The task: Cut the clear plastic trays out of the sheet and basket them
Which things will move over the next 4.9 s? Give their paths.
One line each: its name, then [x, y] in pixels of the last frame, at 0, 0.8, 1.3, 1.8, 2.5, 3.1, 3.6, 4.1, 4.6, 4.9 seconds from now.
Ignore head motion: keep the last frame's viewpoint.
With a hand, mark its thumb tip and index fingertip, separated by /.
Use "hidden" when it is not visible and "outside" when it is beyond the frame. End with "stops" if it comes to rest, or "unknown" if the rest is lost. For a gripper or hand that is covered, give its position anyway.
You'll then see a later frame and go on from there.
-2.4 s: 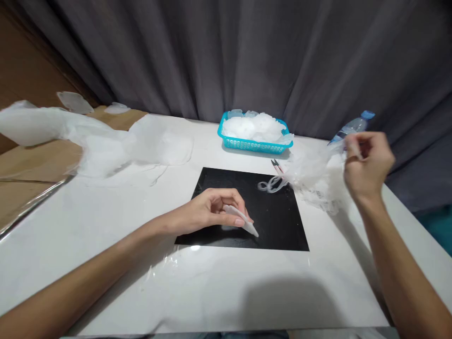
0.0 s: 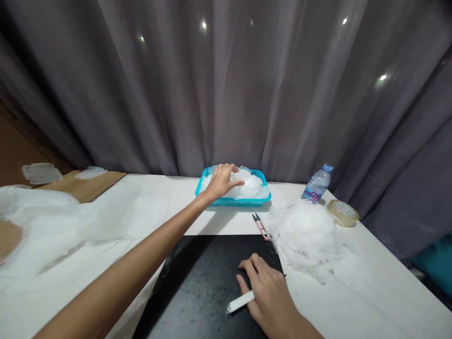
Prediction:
small clear plastic tray: [232, 179] [245, 249] [248, 256] [245, 258] [243, 252] [227, 237] [212, 188] [221, 188] [220, 214] [224, 220]
white craft knife: [242, 301] [278, 310] [294, 324] [293, 323] [288, 288] [277, 241] [232, 188] [244, 183] [246, 205] [252, 202]
left hand: [245, 180]/[239, 174] [249, 253]/[249, 238] [243, 249]/[253, 246] [238, 250]/[253, 243] [203, 215]/[253, 235] [210, 216]/[235, 222] [207, 183]/[207, 186] [213, 192]/[212, 181] [219, 214]/[221, 216] [226, 227]/[221, 225]
right hand: [244, 273]/[242, 274] [260, 271]/[264, 245] [265, 280]/[268, 251] [265, 282]/[266, 253] [272, 259]/[278, 266] [264, 227]/[267, 236] [228, 189]/[229, 184] [235, 183]/[237, 181] [228, 219]/[234, 214] [235, 214]/[240, 216]

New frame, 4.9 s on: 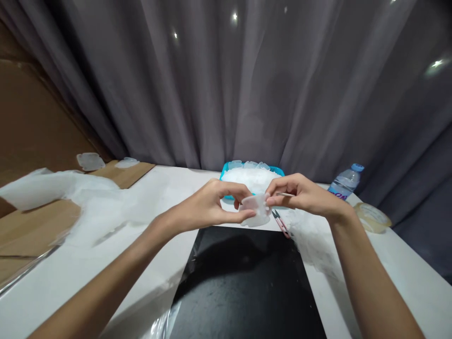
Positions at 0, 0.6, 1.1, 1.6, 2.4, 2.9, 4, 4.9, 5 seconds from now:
white craft knife: [284, 194] [285, 189] [289, 187] [284, 185] [288, 179] [270, 197] [240, 199] [252, 193] [259, 190]
sheet of clear plastic trays: [152, 200] [152, 200] [152, 200] [152, 200] [152, 200] [152, 200] hidden [234, 249] [232, 245]
left hand: [258, 216]/[250, 214] [260, 211]/[257, 206] [255, 206]/[253, 199] [254, 203]/[251, 197] [236, 172]/[235, 165] [160, 196]/[160, 187] unknown
right hand: [268, 205]/[269, 207] [272, 203]/[274, 207] [269, 199]/[273, 203] [267, 196]/[270, 200] [279, 178]/[281, 187] [263, 200]/[264, 204] [226, 198]/[233, 183] [240, 197]/[252, 205] [243, 190]/[256, 201]

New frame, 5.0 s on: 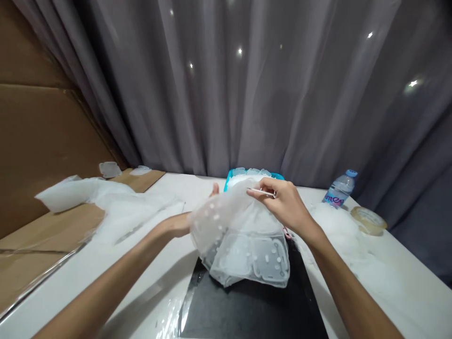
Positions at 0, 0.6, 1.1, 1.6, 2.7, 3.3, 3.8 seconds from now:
white craft knife: [261, 192] [274, 194] [264, 195] [250, 194] [238, 211] [317, 182] [299, 194]
sheet of clear plastic trays: [240, 237] [245, 230] [233, 241] [236, 242] [239, 249] [238, 235] [240, 236]
right hand: [248, 192]/[259, 201] [259, 205]/[262, 205] [261, 201]/[258, 209] [254, 200]/[255, 209] [249, 209]/[240, 214] [304, 193]/[310, 199] [289, 199]/[294, 205]

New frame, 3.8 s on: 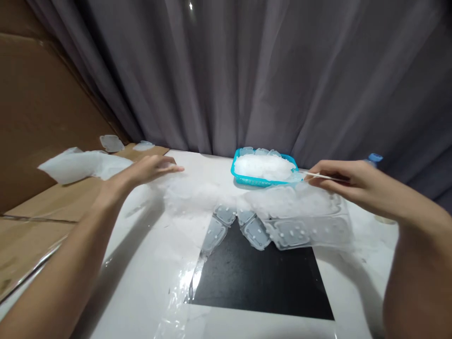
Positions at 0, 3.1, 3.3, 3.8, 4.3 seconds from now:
white craft knife: [319, 176] [271, 212] [270, 214] [259, 220] [275, 250]
sheet of clear plastic trays: [247, 217] [249, 239] [246, 244] [246, 259] [233, 284]
left hand: [187, 166]/[174, 171] [249, 228]/[244, 230] [251, 226]/[251, 227] [238, 263]/[228, 240] [215, 271]/[208, 254]
right hand: [308, 181]/[309, 188] [278, 232]/[281, 220] [278, 223]/[279, 218] [270, 255]/[269, 235] [279, 256]/[275, 250]

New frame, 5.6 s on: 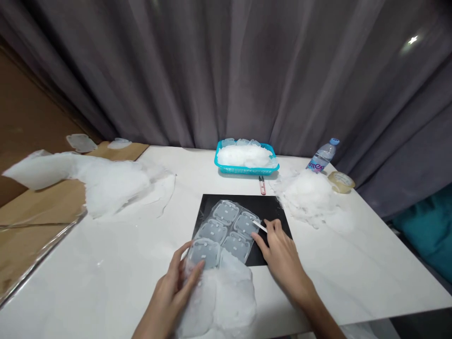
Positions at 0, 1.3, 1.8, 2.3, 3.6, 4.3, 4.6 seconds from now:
white craft knife: [261, 226] [275, 215] [273, 218] [272, 224] [272, 226] [276, 229] [272, 232]
sheet of clear plastic trays: [222, 264] [231, 249] stops
left hand: [203, 264]/[194, 246] [249, 226]/[246, 202] [250, 225]/[251, 205] [250, 228]/[251, 207] stops
right hand: [257, 233]/[262, 225] [255, 214]/[255, 218] [254, 220]/[252, 222] [253, 223]/[251, 224] [252, 225]/[251, 225] [257, 225]/[255, 226] [254, 226]/[250, 227]

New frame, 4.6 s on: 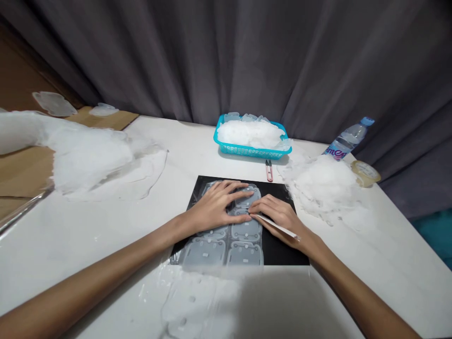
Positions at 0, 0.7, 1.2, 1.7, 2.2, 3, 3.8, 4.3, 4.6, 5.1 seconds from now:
white craft knife: [277, 226] [279, 243] [277, 229] [275, 213] [279, 225] [271, 215] [274, 211] [272, 213] [260, 208] [268, 204]
left hand: [250, 219]/[254, 194] [250, 220]/[249, 179] [251, 222]/[248, 179] [250, 219]/[248, 182] [246, 206]/[246, 202] [252, 201]/[250, 203] [251, 205]/[251, 206] [251, 206]/[250, 210] [245, 194]/[243, 199] [244, 194]/[245, 192]
right hand: [255, 217]/[251, 217] [255, 217]/[243, 207] [255, 210]/[245, 204] [254, 203]/[244, 196] [257, 214]/[245, 203] [263, 200]/[265, 204] [256, 208]/[258, 206] [263, 208]/[262, 211] [262, 205]/[263, 206] [256, 195]/[256, 197]

